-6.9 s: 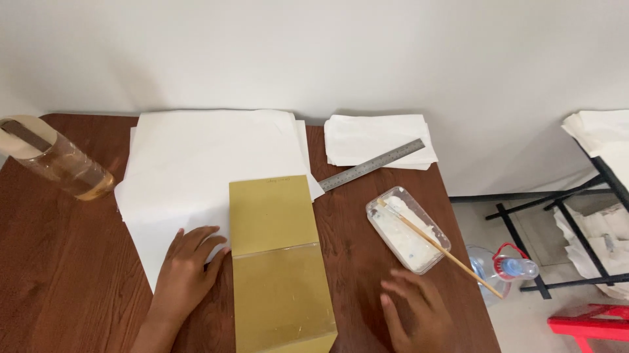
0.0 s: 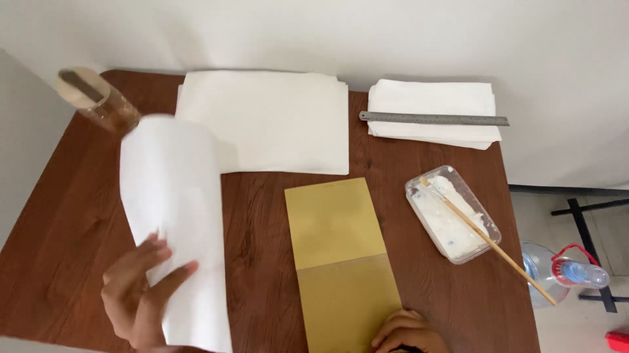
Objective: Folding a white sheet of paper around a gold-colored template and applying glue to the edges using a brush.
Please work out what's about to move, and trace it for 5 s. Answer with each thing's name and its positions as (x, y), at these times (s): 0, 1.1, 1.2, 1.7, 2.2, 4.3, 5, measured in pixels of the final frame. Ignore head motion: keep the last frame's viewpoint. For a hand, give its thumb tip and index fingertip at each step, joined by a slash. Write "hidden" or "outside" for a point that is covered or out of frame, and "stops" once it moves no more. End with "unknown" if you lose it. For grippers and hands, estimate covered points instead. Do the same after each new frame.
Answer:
gold-colored template: (343, 265) (463, 271) (427, 276) (280, 277) (306, 254) (318, 243) (318, 243)
white sheet of paper: (179, 226) (271, 306) (292, 293) (252, 281) stops
left hand: (196, 309)/(190, 261) outside outside/(258, 332) outside/(234, 340) (230, 333)/(225, 297) (384, 187)/(370, 175) unknown
right hand: (386, 352)/outside outside outside outside/(297, 327) outside/(336, 318) (336, 349)/(342, 311) outside/(333, 317)

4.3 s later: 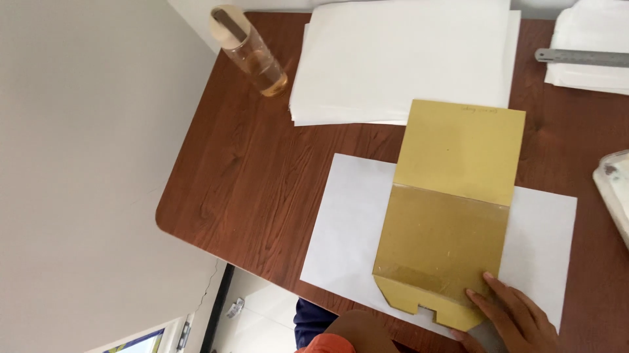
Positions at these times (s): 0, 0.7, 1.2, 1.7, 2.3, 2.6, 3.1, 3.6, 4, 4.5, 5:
right hand: (454, 325)/(470, 290) (456, 334)/(462, 295) (473, 296)/(474, 292) (480, 300)/(474, 290) (453, 326)/(469, 283) (455, 329)/(472, 286) (458, 328)/(474, 287) (462, 331)/(477, 292) (462, 325)/(480, 292) stops

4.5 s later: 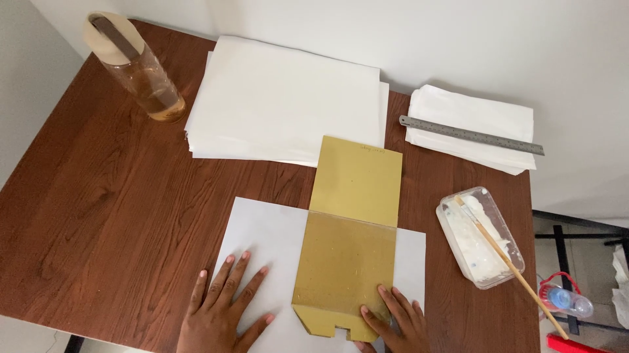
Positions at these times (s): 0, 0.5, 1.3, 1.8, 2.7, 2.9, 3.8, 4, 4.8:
white sheet of paper: (282, 271) (282, 271) (272, 302) (276, 313) (361, 309) (352, 294) (366, 297) (365, 297) (355, 303)
left hand: (273, 313)/(265, 266) (272, 314)/(266, 268) (235, 331)/(204, 311) (244, 340)/(219, 323) outside outside (335, 329)/(351, 271) (335, 332)/(352, 271) (341, 298)/(361, 255)
right hand: (354, 340)/(364, 308) (354, 339)/(362, 308) (359, 348)/(352, 323) outside/(352, 331) (368, 351)/(363, 320) (363, 349)/(360, 319) (361, 346)/(368, 313) (361, 346)/(367, 313) (362, 348)/(363, 315)

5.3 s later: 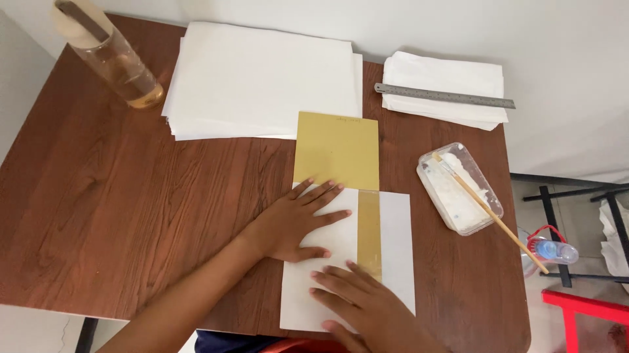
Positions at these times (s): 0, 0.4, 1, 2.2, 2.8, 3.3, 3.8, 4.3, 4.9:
white sheet of paper: (334, 245) (334, 262) (336, 261) (333, 256) (336, 256) (336, 256) (337, 255) (335, 256) (341, 256)
left hand: (330, 253)/(349, 212) (330, 255)/(348, 211) (330, 254)/(345, 210) (329, 278)/(345, 207) (334, 256)/(353, 210) (333, 248)/(350, 214) (341, 273)/(357, 208) (342, 271)/(359, 213) (344, 279)/(351, 213)
right hand: (326, 323)/(313, 292) (299, 333)/(278, 317) (344, 288)/(339, 254) (379, 249)/(393, 209) (366, 254)/(355, 225) (365, 307)/(373, 258) (381, 315)/(371, 303) (367, 321)/(356, 311) (387, 222)/(387, 224)

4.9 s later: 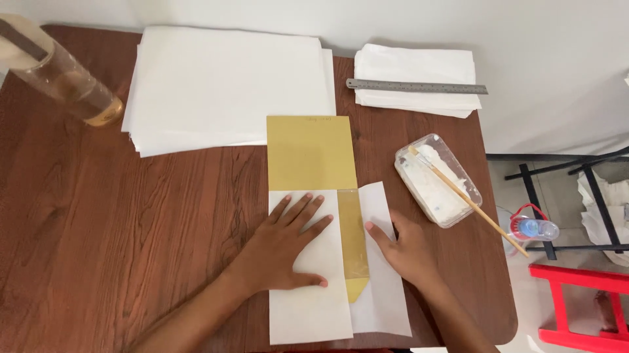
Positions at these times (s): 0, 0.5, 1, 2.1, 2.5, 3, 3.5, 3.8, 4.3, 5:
left hand: (329, 287)/(331, 219) (331, 287)/(333, 215) (329, 285)/(337, 220) (311, 247)/(299, 189) (311, 247)/(300, 189) (317, 264)/(311, 195) (321, 266)/(327, 215) (322, 277)/(329, 219) (321, 279)/(330, 222) (304, 222)/(301, 192)
right hand: (368, 224)/(368, 224) (348, 220)/(353, 230) (357, 240)/(347, 214) (377, 239)/(380, 246) (383, 243)/(402, 250) (373, 233)/(391, 248) (365, 239)/(354, 221) (354, 246)/(345, 216) (346, 241)/(341, 206) (336, 243)/(358, 196)

